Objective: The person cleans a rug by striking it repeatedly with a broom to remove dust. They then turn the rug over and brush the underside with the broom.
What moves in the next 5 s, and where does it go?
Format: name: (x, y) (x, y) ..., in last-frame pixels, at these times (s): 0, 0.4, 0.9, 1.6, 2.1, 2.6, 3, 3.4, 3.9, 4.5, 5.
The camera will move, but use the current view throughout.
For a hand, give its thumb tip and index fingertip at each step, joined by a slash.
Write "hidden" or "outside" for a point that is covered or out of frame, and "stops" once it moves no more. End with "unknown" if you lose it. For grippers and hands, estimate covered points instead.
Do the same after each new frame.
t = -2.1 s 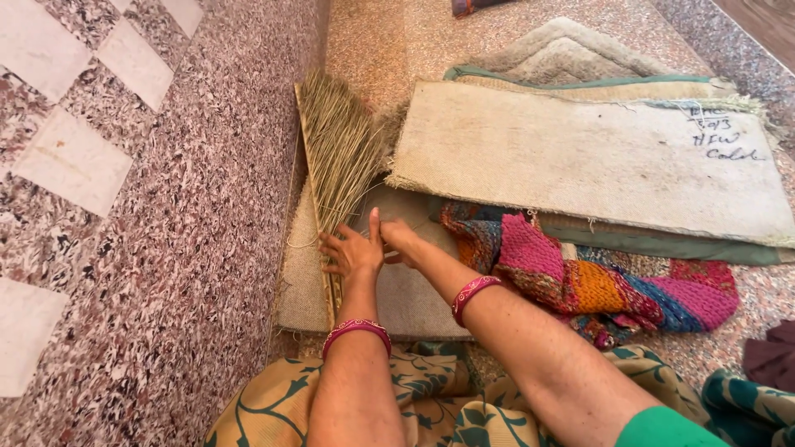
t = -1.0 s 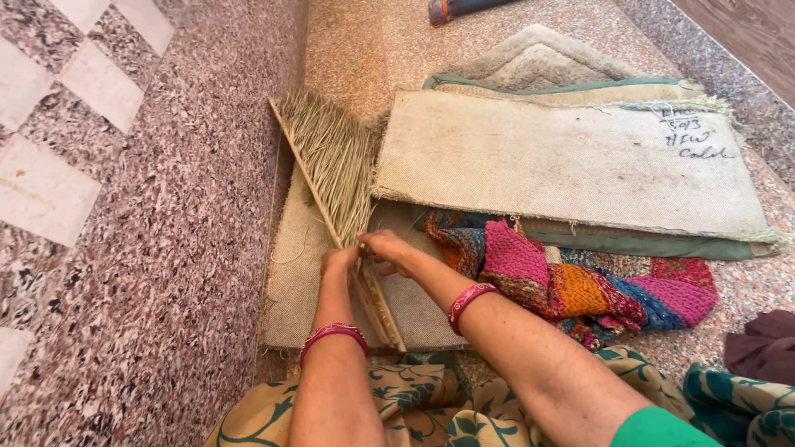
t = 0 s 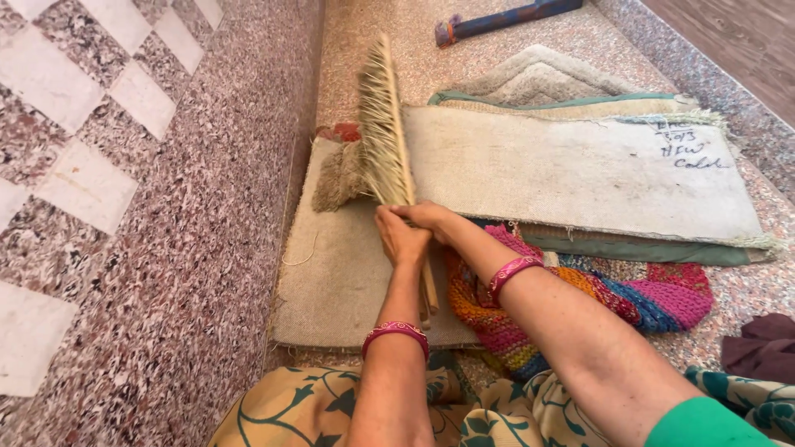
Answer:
straw hand broom with wooden handle: (393, 168) (433, 177) (470, 158) (533, 162) (580, 178) (642, 201) (624, 178) (614, 189) (605, 179) (596, 169) (617, 180)
left hand: (424, 219)/(391, 209) (470, 226)/(423, 190) (489, 191)/(463, 177) (545, 199)/(509, 201) (600, 213)/(559, 220) (593, 232)/(549, 222) (604, 221)/(562, 218) (614, 235)/(565, 216) (623, 224)/(563, 205) (615, 212)/(567, 184) (662, 224)/(587, 206)
right hand: (390, 206)/(397, 218) (444, 202)/(440, 216) (483, 190)/(479, 197) (537, 196)/(541, 199) (577, 207)/(560, 224) (580, 201)/(578, 214) (560, 201)/(567, 213) (587, 190)/(577, 199) (607, 201)/(585, 217) (595, 194)/(583, 208) (634, 197)/(604, 197)

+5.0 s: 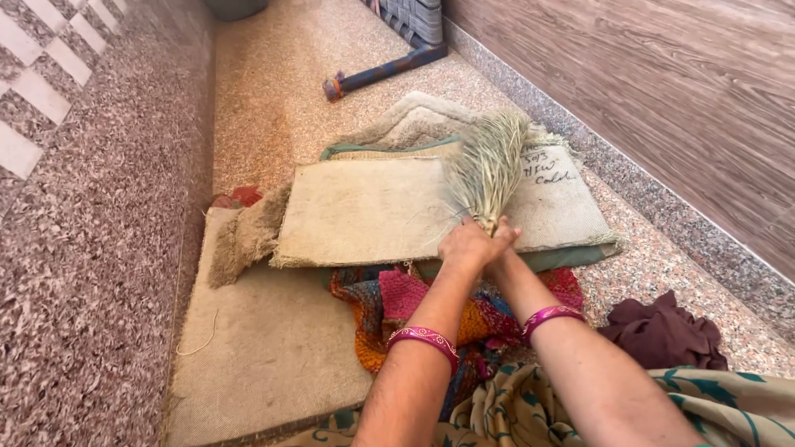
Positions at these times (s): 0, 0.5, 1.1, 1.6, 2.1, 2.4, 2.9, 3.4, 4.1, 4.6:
straw hand broom with wooden handle: (486, 199) (460, 190) (471, 187) (474, 203) (491, 220) (476, 214) (481, 229) (482, 210) (494, 219) (510, 218)
left hand: (518, 233)/(465, 225) (474, 225)/(433, 232) (481, 215)/(438, 218) (489, 218)/(453, 232) (463, 240)/(441, 264) (468, 245)/(449, 261) (460, 262)/(435, 269) (473, 237)/(450, 245) (469, 252)/(444, 257) (499, 258)/(467, 261)
right hand: (503, 211)/(485, 213) (471, 202)/(469, 226) (481, 199)/(452, 227) (485, 209)/(447, 223) (456, 242)/(464, 250) (453, 243)/(457, 252) (468, 238)/(465, 248) (470, 228)/(464, 234) (484, 246)/(455, 246) (508, 244)/(475, 251)

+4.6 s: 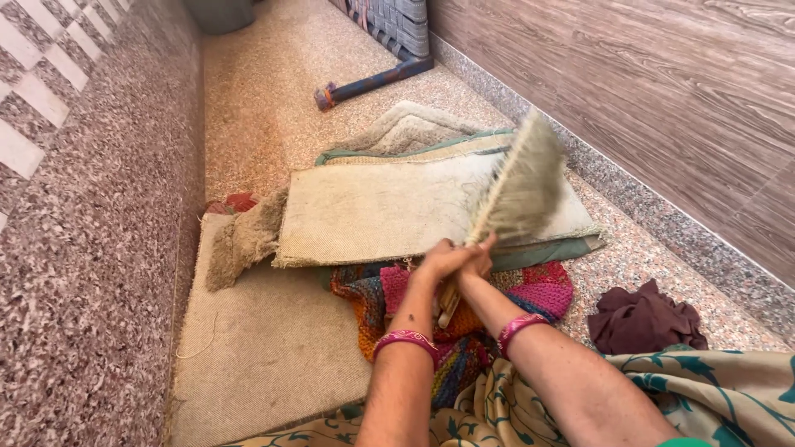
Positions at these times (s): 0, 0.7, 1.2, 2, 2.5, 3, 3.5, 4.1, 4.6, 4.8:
straw hand broom with wooden handle: (497, 209) (473, 196) (422, 199) (406, 213) (423, 217) (378, 218) (319, 226) (341, 200) (398, 212) (394, 197)
left hand: (487, 244)/(457, 250) (477, 247)/(450, 235) (452, 237)/(417, 224) (430, 238)/(394, 239) (437, 241)/(392, 235) (396, 241)/(359, 234) (351, 227)/(339, 227) (379, 219)/(349, 217) (446, 231)/(399, 229) (450, 221)/(399, 216)
right hand: (496, 233)/(465, 242) (457, 229)/(466, 219) (431, 224)/(438, 219) (413, 225)/(394, 236) (409, 227)/(397, 235) (375, 235)/(368, 247) (358, 222)/(359, 237) (377, 221)/(366, 228) (417, 231)/(401, 236) (420, 226)/(403, 228)

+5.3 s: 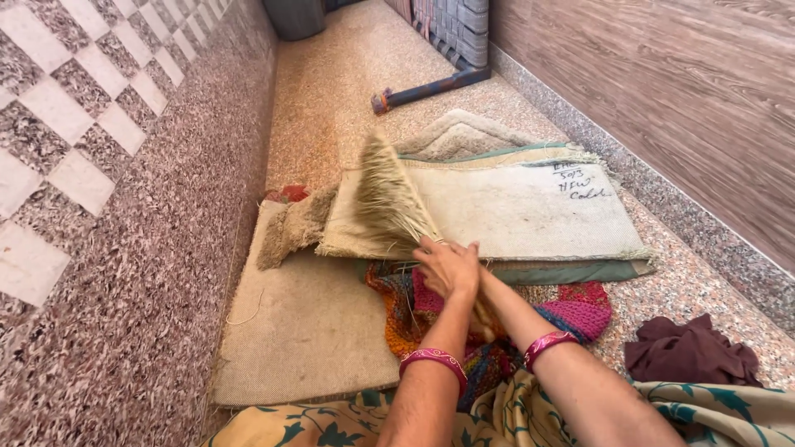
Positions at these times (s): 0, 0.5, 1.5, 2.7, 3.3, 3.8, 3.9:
straw hand broom with wooden handle: (407, 220) (393, 228) (475, 210) (554, 211) (535, 192) (525, 219) (509, 219)
left hand: (475, 245)/(425, 239) (472, 245)/(422, 226) (518, 231)/(479, 239) (539, 253)/(513, 247) (549, 244)/(509, 234) (525, 254)/(495, 250) (514, 253)/(487, 248)
right hand: (457, 230)/(438, 237) (451, 243)/(435, 252) (499, 228)/(488, 236) (515, 238)/(535, 225) (515, 237)/(543, 216) (510, 241)/(504, 240) (489, 239)/(488, 235)

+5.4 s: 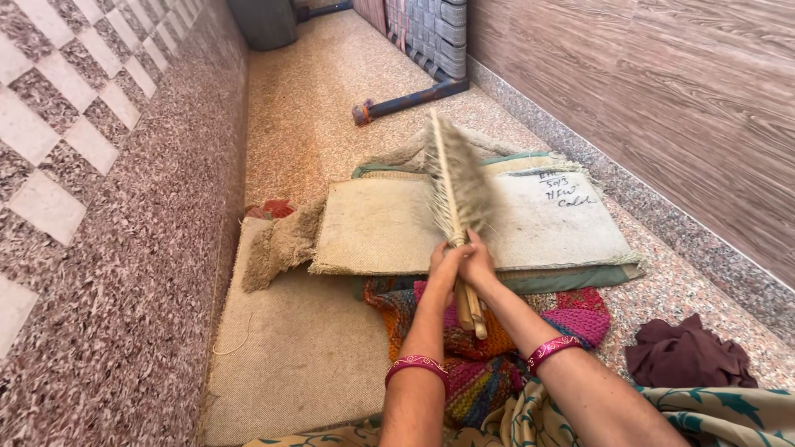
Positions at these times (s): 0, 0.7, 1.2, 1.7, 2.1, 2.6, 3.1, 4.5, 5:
straw hand broom with wooden handle: (457, 214) (364, 222) (359, 245) (415, 211) (402, 215) (345, 237) (311, 254) (251, 284) (261, 304)
left hand: (474, 248)/(451, 240) (389, 242)/(373, 238) (410, 249)/(368, 249) (449, 240)/(408, 234) (420, 237)/(376, 252) (378, 273)/(371, 266) (330, 285)/(328, 279) (282, 306)/(279, 314) (333, 281)/(329, 277)
right hand: (452, 244)/(460, 229) (392, 243)/(393, 254) (394, 251)/(388, 263) (431, 238)/(433, 218) (407, 240)/(423, 232) (376, 280)/(384, 247) (330, 312)/(336, 261) (283, 319)/(279, 304) (337, 300)/(327, 275)

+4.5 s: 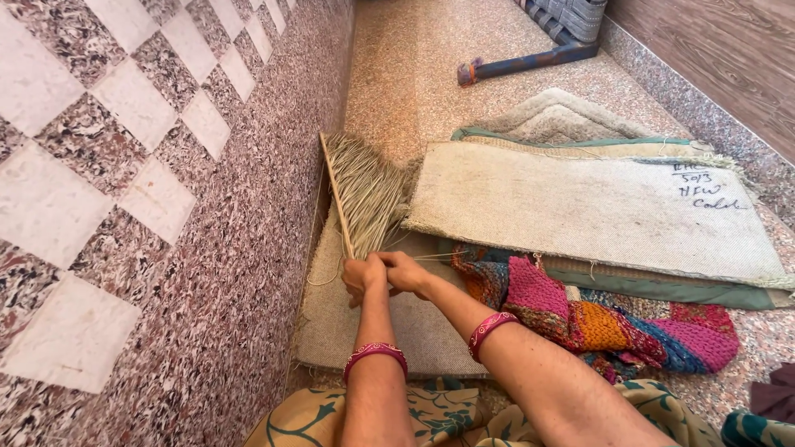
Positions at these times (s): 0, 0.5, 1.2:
straw hand broom with wooden handle: (358, 230) (364, 250) (364, 250)
left hand: (371, 258)/(367, 265) (422, 244)/(419, 240) (530, 264)/(519, 258)
right hand: (375, 270)/(370, 256) (426, 263)/(419, 237) (536, 270)/(529, 248)

